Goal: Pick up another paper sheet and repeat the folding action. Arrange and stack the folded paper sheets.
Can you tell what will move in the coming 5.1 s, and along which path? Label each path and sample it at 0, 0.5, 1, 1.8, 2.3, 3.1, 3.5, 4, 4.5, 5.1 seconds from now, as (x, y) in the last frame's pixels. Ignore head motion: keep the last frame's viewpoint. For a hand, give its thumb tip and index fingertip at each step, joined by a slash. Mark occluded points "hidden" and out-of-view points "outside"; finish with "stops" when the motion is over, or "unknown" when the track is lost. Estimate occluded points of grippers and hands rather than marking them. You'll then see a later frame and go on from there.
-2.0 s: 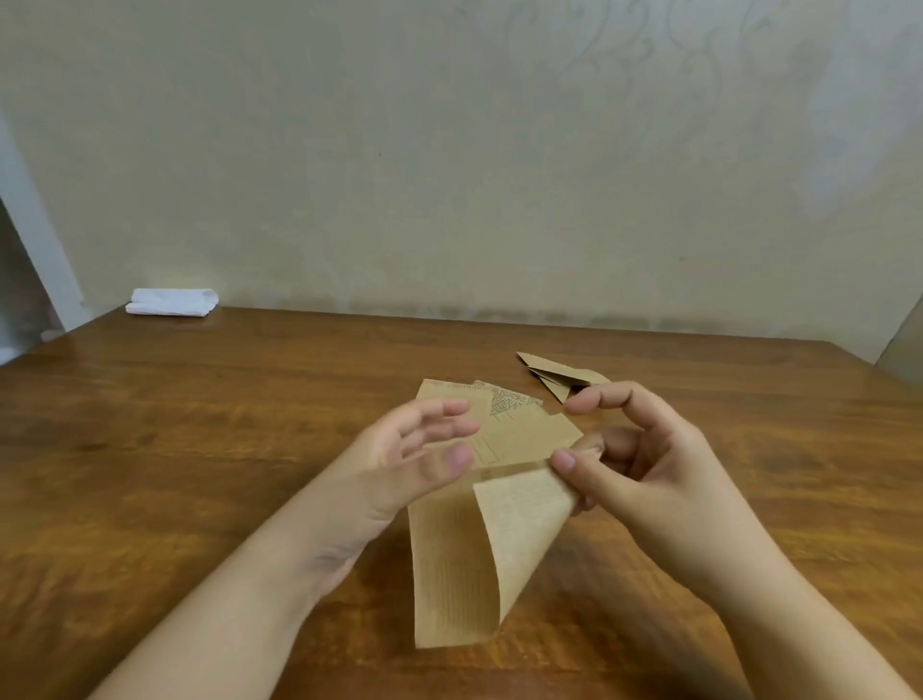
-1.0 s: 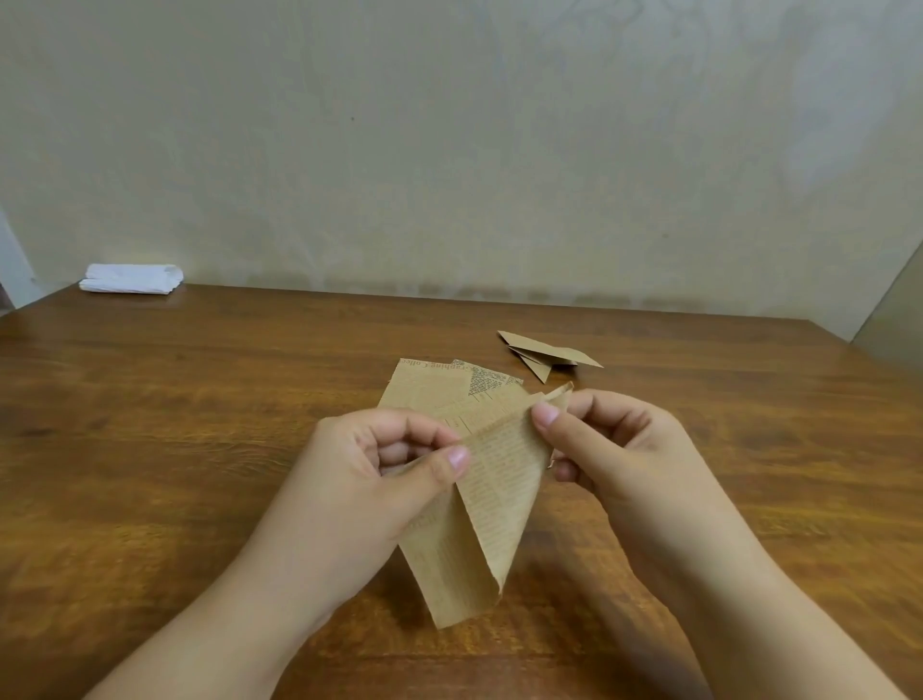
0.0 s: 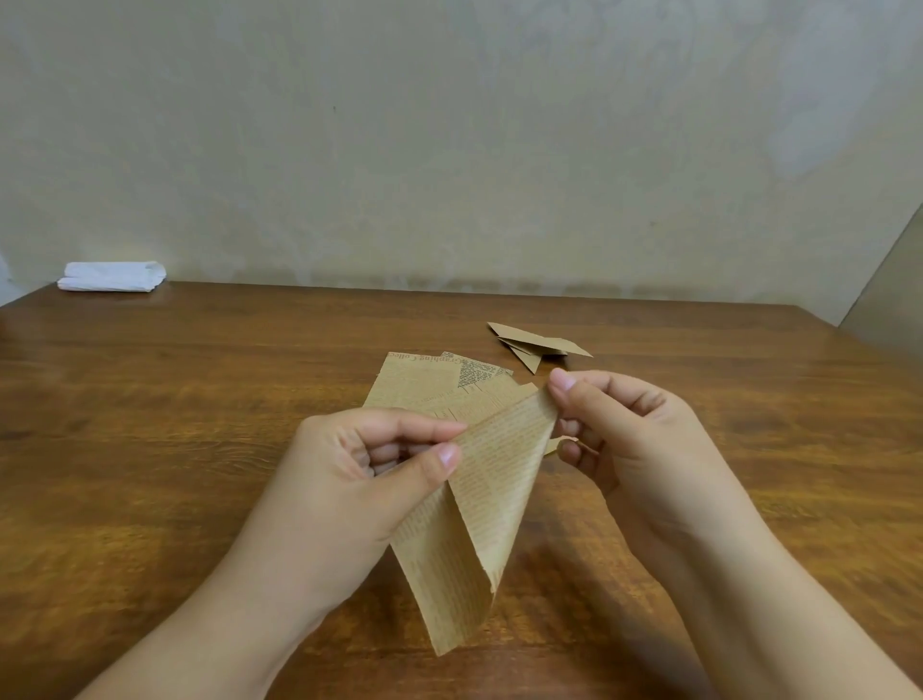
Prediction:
brown paper sheet: (470, 502) (473, 503) (455, 493) (446, 499) (452, 501) (449, 526) (440, 522) (422, 595) (442, 609) (479, 594)
left hand: (463, 467)/(477, 424) (467, 469)/(482, 421) (456, 457)/(463, 396) (448, 450)/(457, 424) (461, 450)/(472, 419) (468, 465)/(466, 409) (453, 464)/(463, 437) (454, 548)/(464, 513) (476, 547)/(482, 514) (463, 574)/(495, 567)
right hand: (553, 389)/(536, 404) (546, 384)/(568, 412) (533, 406)/(526, 435) (525, 402)/(533, 445) (526, 410)/(523, 437) (516, 459)/(507, 476) (518, 467)/(514, 478) (481, 546)/(495, 559) (496, 547)/(533, 567) (493, 541)/(535, 548)

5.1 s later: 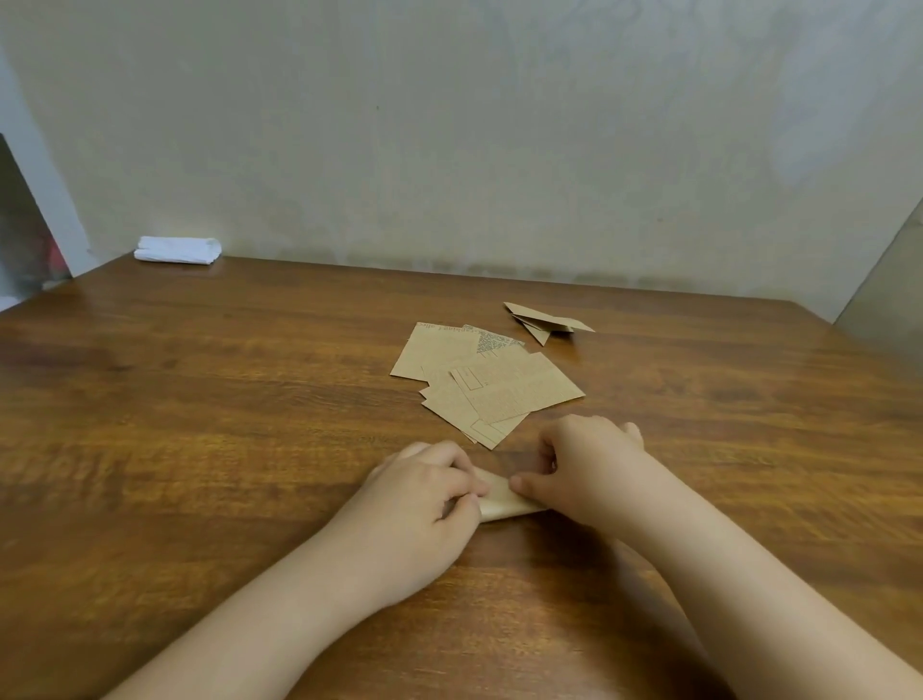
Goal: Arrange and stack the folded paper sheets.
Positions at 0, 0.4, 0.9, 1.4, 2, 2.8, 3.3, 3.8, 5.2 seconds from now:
brown paper sheet: (490, 498) (492, 498) (495, 498) (496, 500) (496, 504) (449, 497) (447, 498) (442, 488) (451, 500)
left hand: (479, 476)/(503, 479) (479, 480)/(504, 483) (502, 497)/(494, 488) (501, 495)/(493, 484) (501, 502)/(506, 480) (438, 508)/(415, 492) (421, 515)/(442, 511) (442, 515)/(436, 511) (430, 514)/(431, 458)
right hand: (502, 464)/(535, 469) (519, 516)/(482, 503) (524, 529)/(498, 532) (528, 506)/(558, 527) (520, 496)/(547, 515) (496, 504)/(524, 529) (476, 507)/(500, 521) (429, 518)/(471, 533) (517, 508)/(526, 506)

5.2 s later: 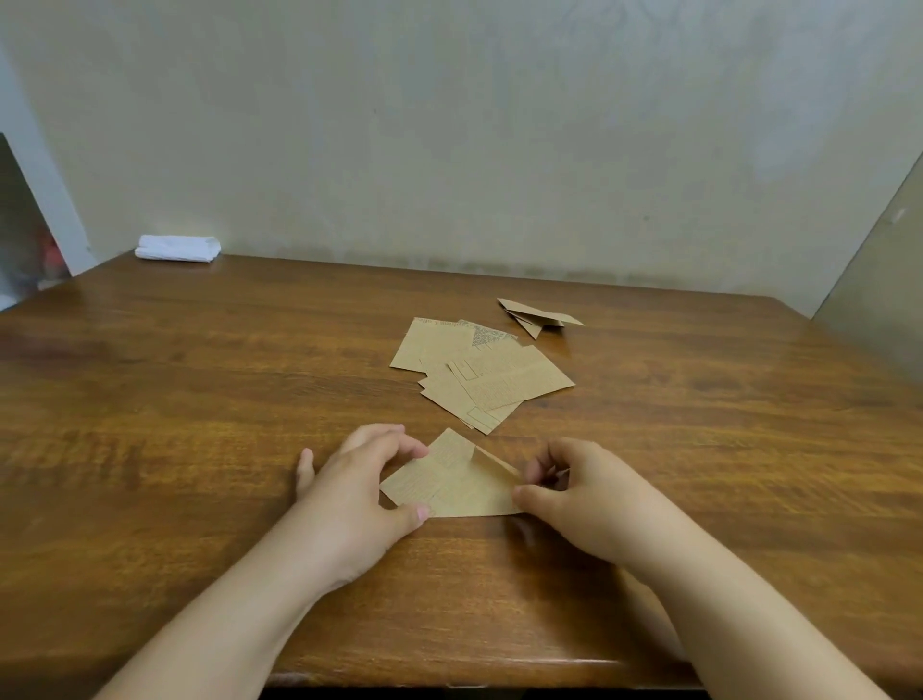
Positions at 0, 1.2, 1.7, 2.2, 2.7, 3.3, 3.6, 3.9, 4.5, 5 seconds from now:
brown paper sheet: (450, 479) (467, 387) (480, 389) (501, 377) (502, 350) (496, 328) (490, 334) (495, 357) (509, 367) (503, 385)
left hand: (431, 493)/(431, 441) (444, 351)/(454, 358) (446, 353)/(473, 354) (449, 387)/(495, 354) (473, 389)/(493, 336) (497, 381)/(489, 341) (469, 361)/(445, 321) (471, 380)/(465, 360) (491, 386)/(490, 393) (496, 405)/(483, 398)
right hand: (512, 486)/(520, 484) (489, 396)/(481, 364) (498, 407)/(501, 369) (533, 405)/(528, 359) (546, 379)/(543, 344) (546, 371)/(544, 353) (531, 374)/(551, 354) (523, 382)/(521, 368) (524, 378)/(512, 392) (511, 396)/(515, 416)

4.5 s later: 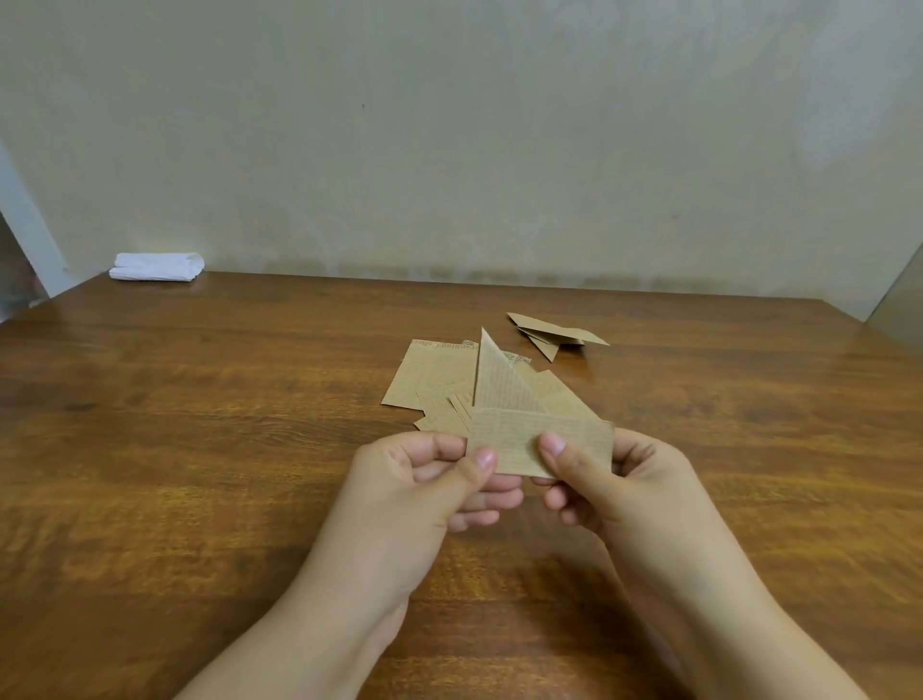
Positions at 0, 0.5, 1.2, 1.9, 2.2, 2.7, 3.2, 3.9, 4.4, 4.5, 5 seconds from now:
brown paper sheet: (522, 424) (514, 444) (504, 557) (494, 566) (489, 565) (509, 560) (519, 557) (505, 480) (496, 383) (498, 380) (497, 366)
left hand: (499, 448)/(498, 455) (505, 476)/(489, 456) (502, 562)/(508, 512) (491, 551)/(521, 522) (503, 574)/(520, 526) (497, 577)/(519, 524) (497, 576)/(519, 523) (480, 505)/(424, 374) (490, 366)/(518, 371) (490, 377)/(501, 362) (467, 451)/(500, 364)
right hand: (542, 446)/(527, 461) (526, 461)/(531, 487) (505, 546)/(561, 515) (493, 574)/(514, 585) (492, 589)/(514, 594) (536, 566)/(558, 578) (582, 551)/(581, 554) (544, 512)/(552, 514) (532, 438)/(511, 425) (521, 452)/(502, 441) (535, 447)/(528, 435)

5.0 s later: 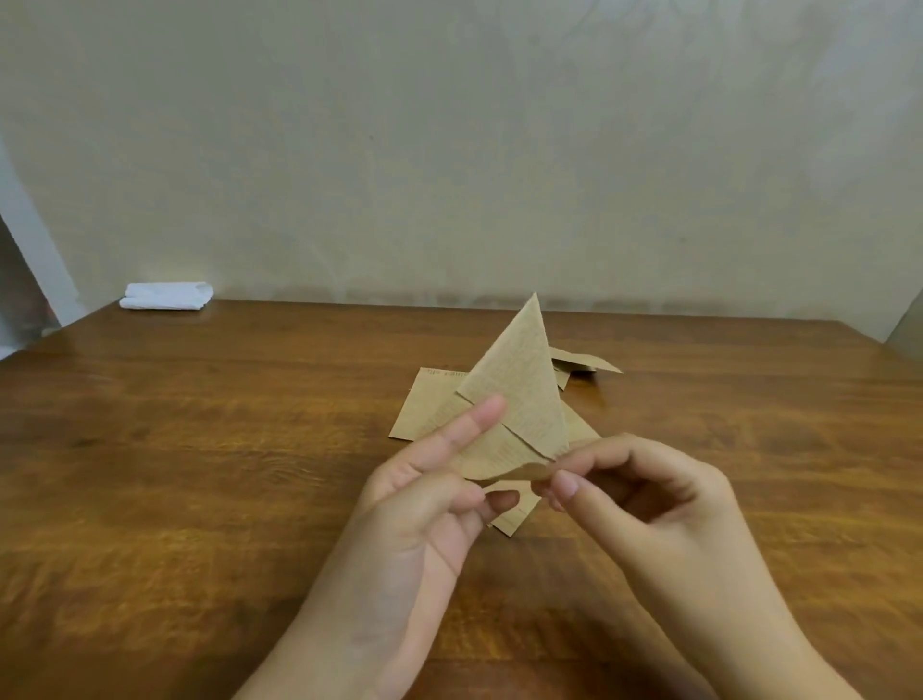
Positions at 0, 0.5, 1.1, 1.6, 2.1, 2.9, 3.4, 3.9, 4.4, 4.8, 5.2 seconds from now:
brown paper sheet: (511, 407) (499, 411) (478, 481) (469, 482) (470, 494) (477, 493) (476, 492) (480, 491) (477, 493) (474, 497) (489, 543)
left hand: (481, 499)/(513, 404) (528, 478)/(491, 395) (559, 525)/(517, 460) (549, 515)/(516, 463) (549, 527)/(524, 467) (537, 531)/(504, 455) (546, 530)/(508, 460) (534, 528)/(499, 459) (532, 529)/(503, 464) (529, 533)/(496, 464) (527, 603)/(501, 494)
right hand: (553, 497)/(545, 481) (538, 487)/(575, 466) (546, 511)/(584, 446) (527, 513)/(535, 551) (559, 509)/(537, 532) (561, 520)/(564, 543) (550, 501)/(559, 537) (549, 535)/(563, 568) (543, 537)/(558, 568) (557, 526)/(561, 551) (535, 591)/(570, 631)

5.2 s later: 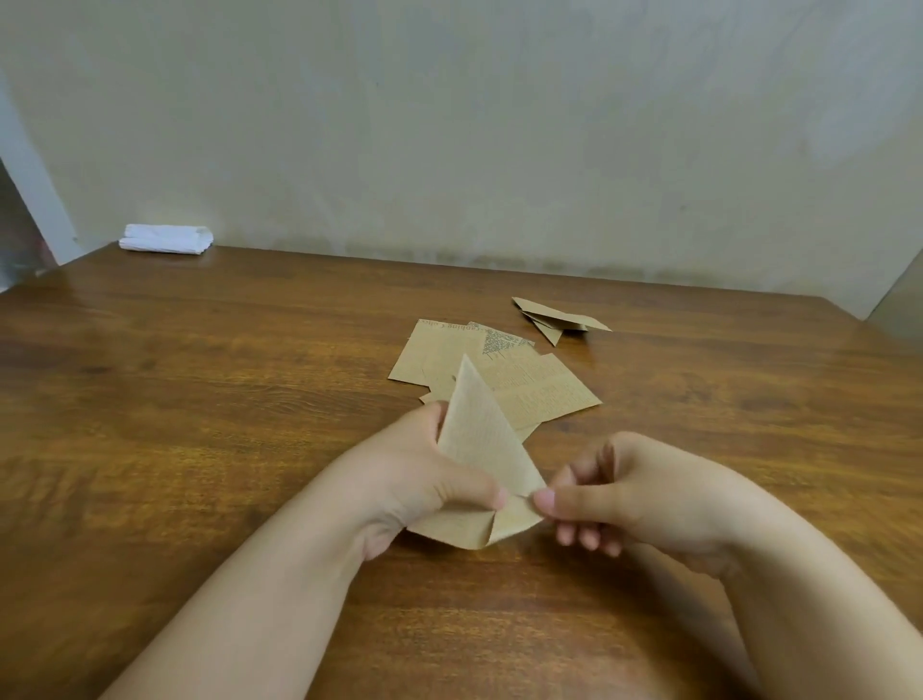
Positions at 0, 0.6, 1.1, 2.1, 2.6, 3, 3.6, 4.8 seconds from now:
brown paper sheet: (480, 465) (511, 508) (505, 512) (497, 516) (496, 516) (496, 520) (489, 521) (509, 504)
left hand: (511, 514)/(493, 429) (509, 537)/(506, 435) (514, 546)/(499, 558) (479, 566)/(505, 553) (484, 573)/(499, 551) (472, 568)/(503, 548) (445, 544)/(478, 511) (498, 492)/(496, 436)
right hand: (520, 503)/(548, 534) (540, 584)/(506, 572) (519, 578)/(501, 574) (504, 563)/(528, 576) (530, 562)/(536, 583) (542, 568)/(538, 573) (513, 562)/(498, 538) (526, 522)/(548, 529)

